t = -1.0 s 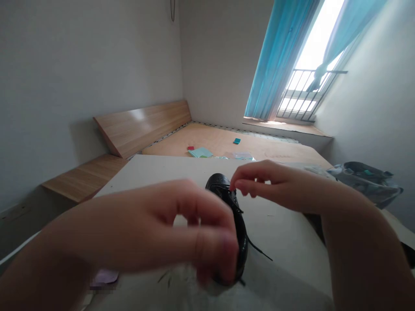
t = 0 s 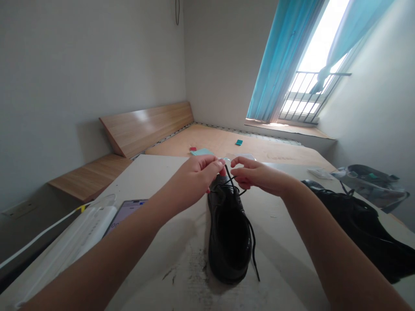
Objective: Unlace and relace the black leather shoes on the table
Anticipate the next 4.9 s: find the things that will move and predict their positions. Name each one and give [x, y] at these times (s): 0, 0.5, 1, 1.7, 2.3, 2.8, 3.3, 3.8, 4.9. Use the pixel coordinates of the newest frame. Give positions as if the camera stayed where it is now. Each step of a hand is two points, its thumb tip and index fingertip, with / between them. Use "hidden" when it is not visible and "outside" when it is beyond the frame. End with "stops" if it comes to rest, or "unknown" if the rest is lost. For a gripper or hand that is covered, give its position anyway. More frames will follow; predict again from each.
black shoelace: [231, 181] [239, 192] [232, 175] [231, 185] [291, 173] [242, 169] [234, 188] [247, 170] [263, 171]
left hand: [223, 161]/[222, 178] outside [219, 194]/[223, 191] [225, 185]/[226, 179] [255, 203]/[260, 211] [244, 172]/[257, 179] [207, 192]/[208, 194] [228, 181]/[219, 199] [232, 208]/[239, 183]
right hand: [230, 173]/[231, 170] [245, 154]/[241, 151] [244, 161]/[234, 156] [230, 182]/[232, 186] unknown

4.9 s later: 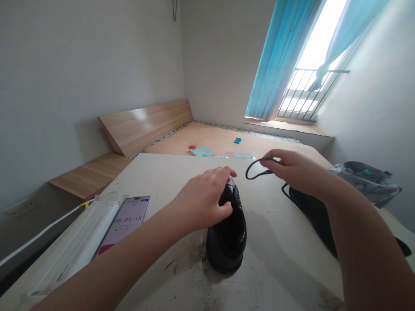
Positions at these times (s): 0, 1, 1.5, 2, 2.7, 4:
black leather shoe: [227, 226] [223, 232] [223, 232] [225, 229] [221, 238] [224, 241]
black shoelace: [258, 168] [256, 249] stops
black insole: hidden hidden hidden hidden [250, 193] [227, 212]
left hand: [229, 202]/[235, 179] [215, 206]/[228, 192] [211, 206]/[227, 191] [214, 205]/[225, 193] [241, 185]/[230, 199] [212, 201]/[209, 209]
right hand: [256, 164]/[259, 171] [226, 233]/[220, 228] unknown

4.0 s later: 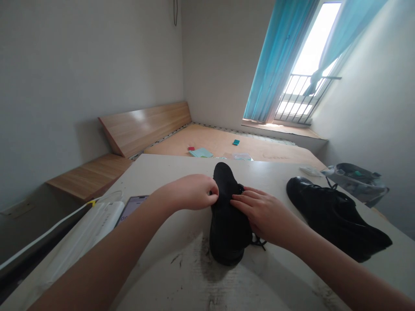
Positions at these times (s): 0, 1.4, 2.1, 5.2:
black shoelace: [259, 242] [309, 97] [224, 192] [162, 147]
black insole: [230, 207] [235, 204] [234, 207] [152, 148]
left hand: [216, 198]/[213, 205] [232, 222]/[229, 200] [221, 195]/[217, 196] unknown
right hand: [249, 215]/[230, 205] [353, 68]/[357, 102] [231, 194]/[225, 204] [182, 179]/[190, 162]

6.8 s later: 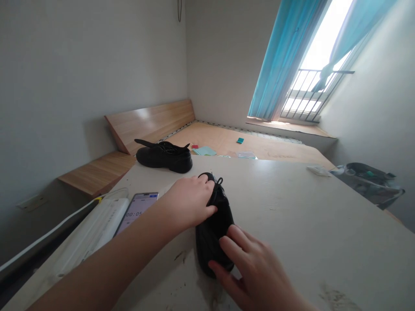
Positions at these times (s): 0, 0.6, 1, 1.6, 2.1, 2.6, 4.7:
black leather shoe: [215, 228] [213, 235] [216, 240] [217, 242] [217, 241] [217, 240] [219, 238]
black shoelace: [218, 187] [218, 193] [228, 185] [244, 181] [231, 193] [228, 193] [240, 214]
left hand: [218, 204]/[212, 194] [216, 206]/[213, 199] [226, 215]/[219, 202] [219, 202]/[217, 201] [219, 195]/[214, 198] [220, 193]/[216, 197] unknown
right hand: [215, 261]/[223, 261] [222, 187]/[216, 192] [229, 187]/[229, 191] [267, 173]/[264, 175] [238, 184]/[239, 185] [229, 199]/[224, 198] [230, 195]/[230, 202]

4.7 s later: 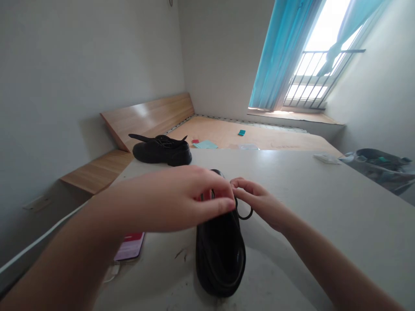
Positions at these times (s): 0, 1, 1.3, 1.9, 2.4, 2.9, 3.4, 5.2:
black shoelace: [243, 207] [239, 160] [234, 244] [224, 186] [228, 188] [230, 180] [241, 171] [249, 167]
right hand: [230, 187]/[231, 195] [270, 159]/[265, 181] [233, 182]/[227, 184] [233, 175]/[229, 187] [237, 179]/[236, 188] [247, 172]/[261, 181] [280, 164]/[277, 182] [326, 145]/[299, 161]

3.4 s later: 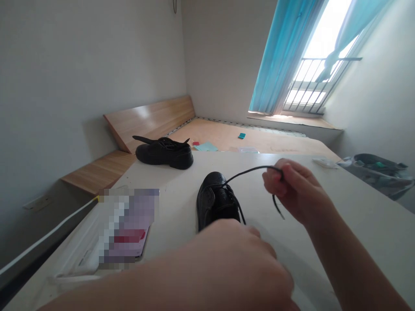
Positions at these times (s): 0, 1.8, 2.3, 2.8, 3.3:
black shoelace: [243, 174] [250, 170] [230, 184] [226, 184] [217, 186]
right hand: [280, 167]/[277, 185] [322, 151]/[298, 165] [233, 192]/[236, 201] [246, 189]/[251, 198] [243, 184]/[241, 193]

